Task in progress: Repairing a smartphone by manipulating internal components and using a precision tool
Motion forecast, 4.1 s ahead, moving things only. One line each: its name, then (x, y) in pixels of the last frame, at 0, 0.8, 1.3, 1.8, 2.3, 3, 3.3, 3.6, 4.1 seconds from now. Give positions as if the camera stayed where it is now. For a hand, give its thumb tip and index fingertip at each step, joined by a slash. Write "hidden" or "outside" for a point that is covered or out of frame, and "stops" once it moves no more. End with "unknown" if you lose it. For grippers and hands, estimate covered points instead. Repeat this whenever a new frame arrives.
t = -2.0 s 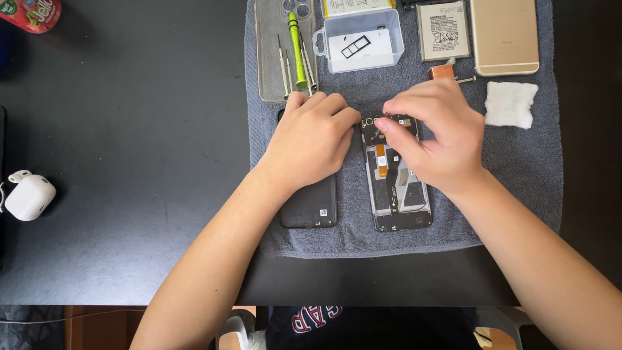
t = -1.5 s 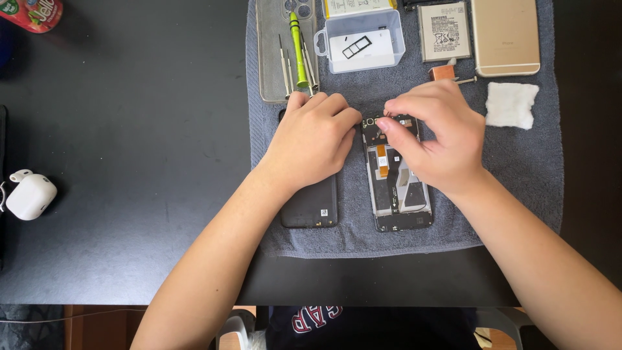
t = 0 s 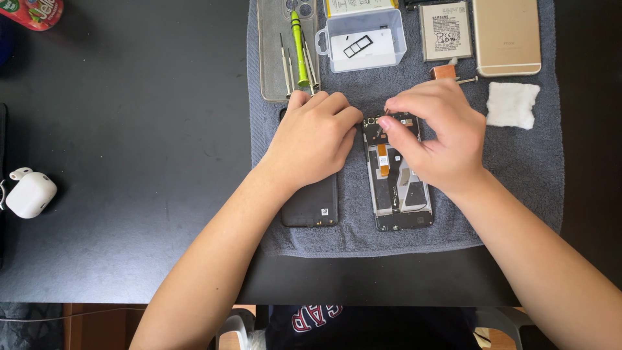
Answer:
silver precision screwdriver: (386, 118) (461, 67) (456, 124) hidden hidden hidden hidden hidden hidden
left hand: (351, 125)/(349, 128) (362, 128)/(360, 111) (377, 149)/(376, 110) (370, 142)/(376, 112) (372, 137)/(371, 120) (380, 118)/(370, 125) stops
right hand: (384, 112)/(391, 108) (455, 67)/(489, 53) (448, 121)/(449, 94) (411, 146)/(400, 110) (413, 128)/(407, 122) (414, 109)/(412, 115) (421, 103)/(416, 112) (417, 105)/(415, 115) (416, 105)/(415, 113)

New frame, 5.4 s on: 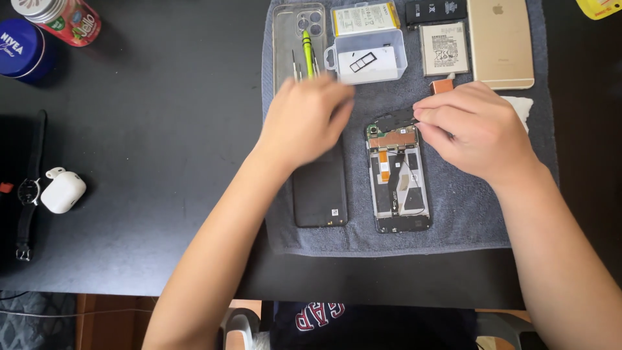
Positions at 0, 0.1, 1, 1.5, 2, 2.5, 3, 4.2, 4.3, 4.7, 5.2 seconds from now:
black motherboard cover: (395, 121) (393, 120) (395, 123) (392, 126) (392, 135) hidden hidden (394, 122) (395, 104) (365, 57) (362, 58)
left hand: (346, 101)/(344, 103) (333, 133)/(334, 130) (285, 143)/(325, 138) (368, 144)/(375, 127) (383, 150)/(390, 139) (380, 149)/(380, 145) (378, 152)/(376, 154) (330, 96)/(336, 94) (336, 110)/(336, 110) (345, 122)/(330, 127) (343, 124)/(330, 128)
right hand: (422, 114)/(421, 122) (423, 112)/(422, 122) (415, 116)/(416, 124) (402, 122)/(404, 137) (387, 137)/(394, 147) (389, 136)/(401, 152) (389, 139)/(396, 156) (425, 111)/(414, 118) (425, 97)/(417, 101) (387, 50)/(387, 55) (381, 60)/(383, 58)

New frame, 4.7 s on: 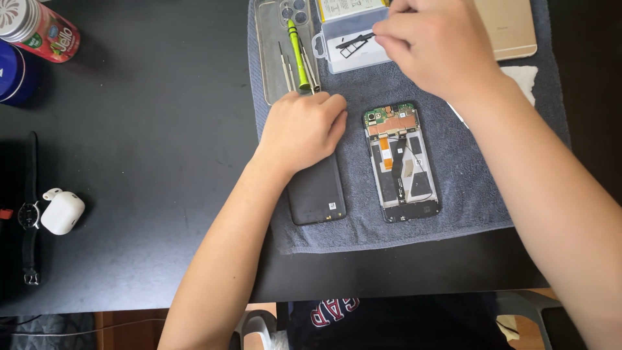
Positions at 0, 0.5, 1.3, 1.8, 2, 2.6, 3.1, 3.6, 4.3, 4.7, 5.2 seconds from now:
left hand: (342, 111)/(328, 119) (341, 114)/(327, 120) (350, 119)/(339, 123) (337, 149)/(336, 129) (337, 146)/(334, 127) (369, 147)/(400, 120) (370, 148)/(364, 150) (369, 147)/(389, 136) (367, 152)/(392, 135) (368, 157)/(386, 139) (376, 159)/(380, 140)
right hand: (380, 31)/(380, 37) (374, 43)/(376, 41) (410, 113)/(407, 104) (417, 124)/(409, 111) (410, 134)/(407, 109) (411, 133)/(402, 108) (411, 145)/(398, 122) stops

